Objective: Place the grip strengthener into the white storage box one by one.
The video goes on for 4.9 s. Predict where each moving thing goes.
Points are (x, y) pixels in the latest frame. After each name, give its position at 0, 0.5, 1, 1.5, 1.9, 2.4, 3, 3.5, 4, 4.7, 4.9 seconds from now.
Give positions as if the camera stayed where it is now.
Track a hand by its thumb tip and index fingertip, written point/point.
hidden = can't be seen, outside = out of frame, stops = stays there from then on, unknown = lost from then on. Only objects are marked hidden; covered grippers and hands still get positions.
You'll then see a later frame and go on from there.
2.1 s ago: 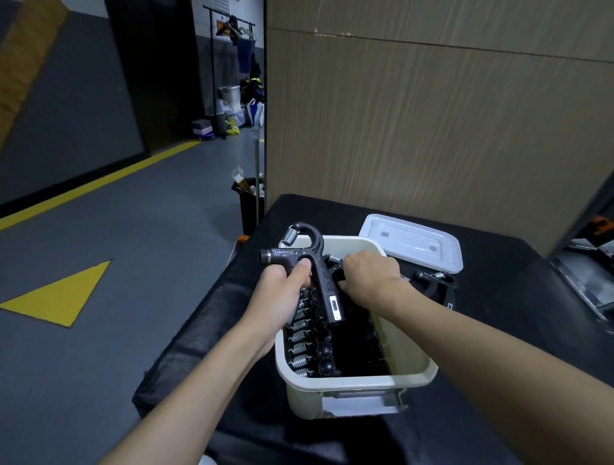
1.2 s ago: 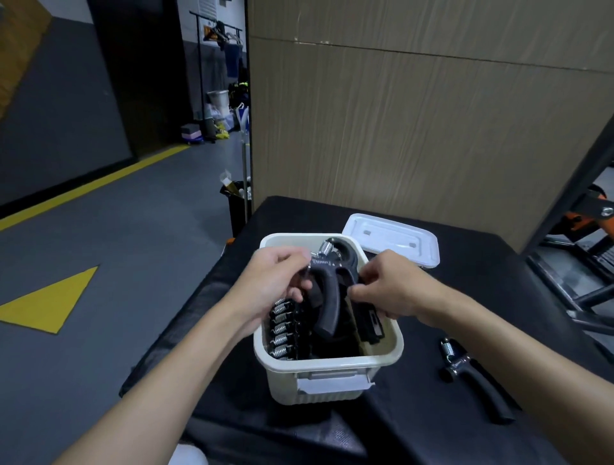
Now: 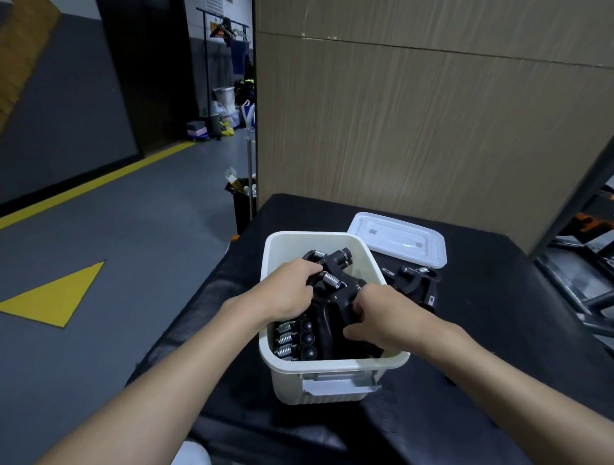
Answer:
black grip strengthener: (336, 302) (305, 293) (283, 285) (290, 297) (290, 297) (290, 297) (290, 297) hidden hidden hidden hidden
black grip strengthener: (475, 370) (475, 370) (475, 370) (476, 370) (476, 370) (462, 367) (428, 219) (292, 255) (288, 271) (293, 277) (293, 275)
left hand: (303, 286)/(321, 268) (271, 255)/(271, 233) (263, 274)/(286, 270) (266, 271)/(287, 263) (266, 271)/(287, 270) (266, 271)/(284, 268) (264, 270)/(283, 265) (265, 270)/(284, 265) (263, 270)/(283, 263) (283, 264)/(288, 271) (302, 273)/(290, 271)
right hand: (346, 327)/(364, 320) (313, 285)/(336, 297) (291, 287)/(292, 288) (379, 265)/(369, 278) (467, 367)/(461, 347) (447, 392)/(455, 351) (430, 220)/(420, 235) (300, 253)/(296, 267) (291, 266)/(297, 278) (309, 289)/(303, 294) (293, 314)/(308, 304)

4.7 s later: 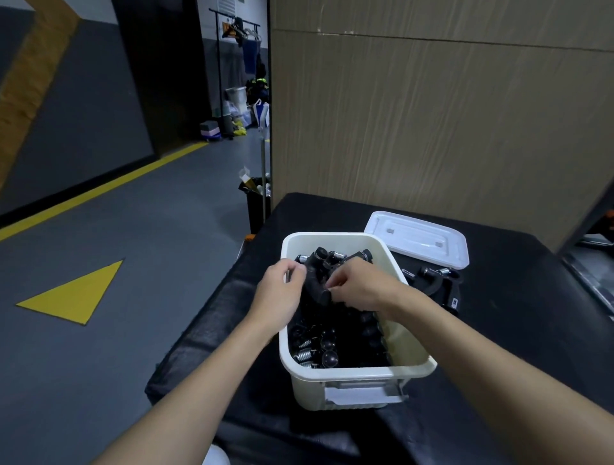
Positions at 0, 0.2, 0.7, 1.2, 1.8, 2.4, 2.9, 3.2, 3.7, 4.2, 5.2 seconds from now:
left hand: (303, 266)/(308, 273) (322, 275)/(310, 273) (320, 278)/(310, 266) (318, 281)/(306, 276) (314, 280)/(314, 261) (314, 267)/(306, 246) (308, 256)/(304, 252) (305, 259)/(302, 266) (304, 261)/(302, 257) (303, 258)/(301, 254) (284, 265)/(300, 263)
right hand: (330, 292)/(323, 297) (314, 317)/(329, 308) (322, 308)/(333, 309) (321, 309)/(339, 301) (321, 296)/(330, 300) (318, 281)/(318, 283) (323, 283)/(326, 286) (322, 282)/(325, 289) (320, 279)/(317, 288) (315, 290)/(318, 283) (430, 284)/(424, 286)

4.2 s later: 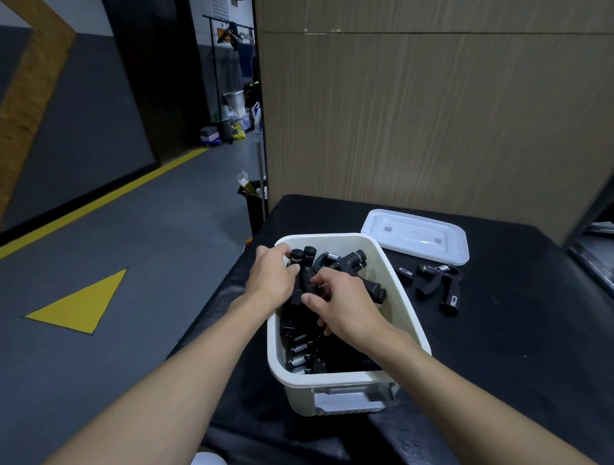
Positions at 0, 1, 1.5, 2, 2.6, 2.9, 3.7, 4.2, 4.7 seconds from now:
black grip strengthener: (441, 283) (440, 276) (438, 283) (444, 237) (348, 311) (342, 330) (328, 345) stops
left hand: (295, 261)/(293, 257) (275, 270)/(291, 267) (274, 271)/(287, 268) (274, 271)/(285, 274) (269, 261)/(279, 252) (289, 280)/(305, 279) (292, 273)/(307, 275) (287, 275)/(299, 265) (296, 276)/(293, 265)
right hand: (305, 294)/(308, 287) (427, 283)/(420, 284) (426, 298)/(432, 301) (448, 251)/(455, 234) (383, 311)/(367, 316) (380, 307)/(366, 326) (356, 322)/(357, 343) (417, 259)/(402, 258) (387, 286)/(388, 275)

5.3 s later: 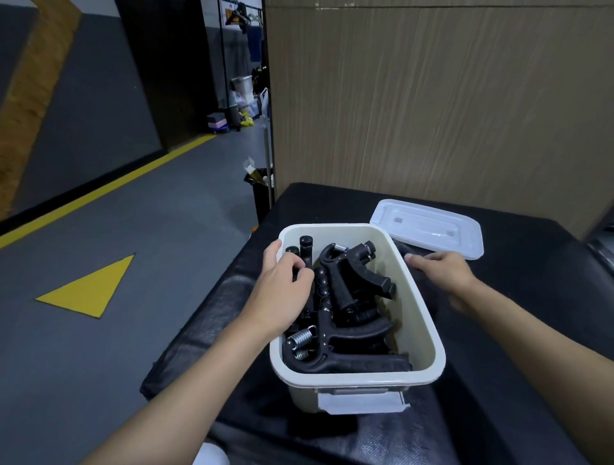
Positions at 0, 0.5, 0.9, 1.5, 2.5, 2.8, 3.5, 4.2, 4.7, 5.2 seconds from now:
black grip strengthener: (294, 264) (294, 264) (294, 264) (294, 264) (294, 264) (286, 275) (295, 265) (293, 266) (291, 265) hidden
black grip strengthener: (413, 261) (382, 267) (363, 283) (338, 313) (336, 338) stops
left hand: (303, 268)/(307, 271) (290, 259)/(312, 253) (325, 287)/(338, 278) (273, 265)/(283, 248) (300, 288)/(291, 253) (295, 308)/(295, 280) (289, 279)/(289, 272) (295, 288)/(303, 278) (293, 289)/(299, 281) (304, 255)/(312, 229)
right hand: (402, 255)/(411, 267) (411, 300)/(423, 300) (398, 249)/(388, 287) (355, 275)/(364, 295) (330, 271)/(327, 277) (297, 265)/(307, 277) (306, 263)/(313, 274) (302, 282)/(293, 281) (302, 282)/(300, 274) (360, 267)/(363, 268)

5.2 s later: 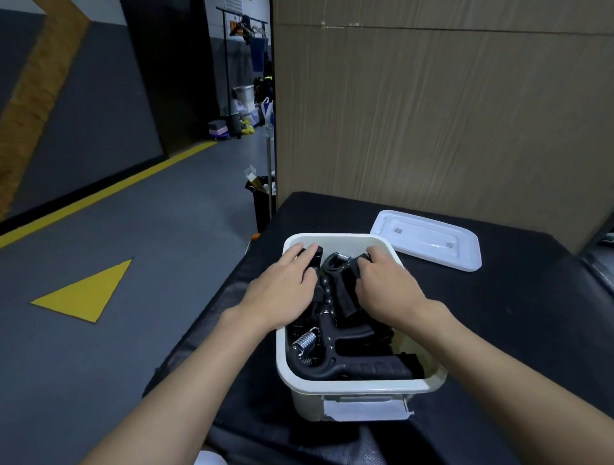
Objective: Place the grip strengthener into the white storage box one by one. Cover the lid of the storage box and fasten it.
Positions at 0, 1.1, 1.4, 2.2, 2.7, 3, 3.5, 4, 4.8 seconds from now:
white storage box: (355, 327) (357, 325) (357, 324) (355, 323) (355, 348) (355, 348) (354, 345) (375, 368) (413, 374)
white box lid: (426, 240) (426, 240) (426, 240) (463, 202) (375, 280) (349, 292) (354, 295) (383, 314) (408, 323)
left hand: (310, 264)/(317, 239) (292, 267)/(295, 271) (292, 264)/(295, 278) (290, 266)/(288, 273) (277, 243)/(312, 262) (284, 288)/(303, 272) (293, 282)/(301, 286) (324, 281)/(317, 294) (508, 351)/(494, 304)
right hand: (364, 277)/(366, 278) (425, 269)/(431, 269) (433, 267)/(437, 249) (499, 199)/(512, 204) (457, 281)/(433, 267) (421, 293)/(399, 289) (415, 296)/(415, 310) (441, 366)/(450, 373) (548, 320)/(528, 337)

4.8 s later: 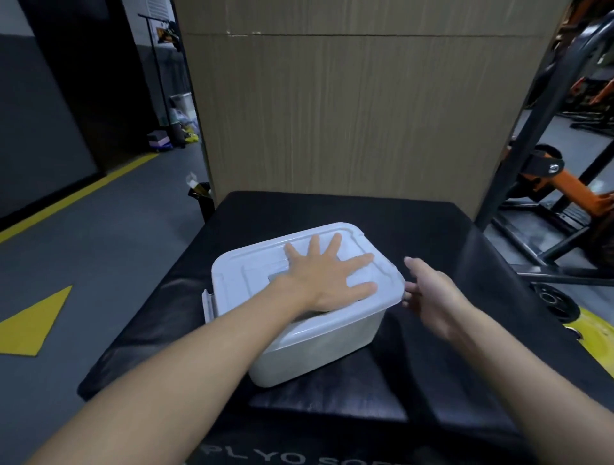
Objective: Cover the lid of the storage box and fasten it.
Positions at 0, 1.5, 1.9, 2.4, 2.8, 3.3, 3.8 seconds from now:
white storage box: (309, 321) (309, 321) (309, 321) (309, 321) (309, 321) (302, 310) (303, 277)
white box lid: (305, 280) (302, 278) (313, 278) (308, 282) (307, 282) (302, 277) (306, 249)
left hand: (375, 286)/(372, 255) (260, 257)/(269, 252) (226, 273)/(243, 247) (223, 287)/(220, 307) (230, 289)/(220, 308) (224, 272)/(214, 281) (242, 235)/(234, 247)
right hand: (405, 259)/(396, 275) (294, 269)/(308, 262) (240, 292)/(238, 265) (247, 289)/(236, 268) (246, 289)/(236, 268) (338, 248)/(347, 238) (364, 233)/(370, 248)

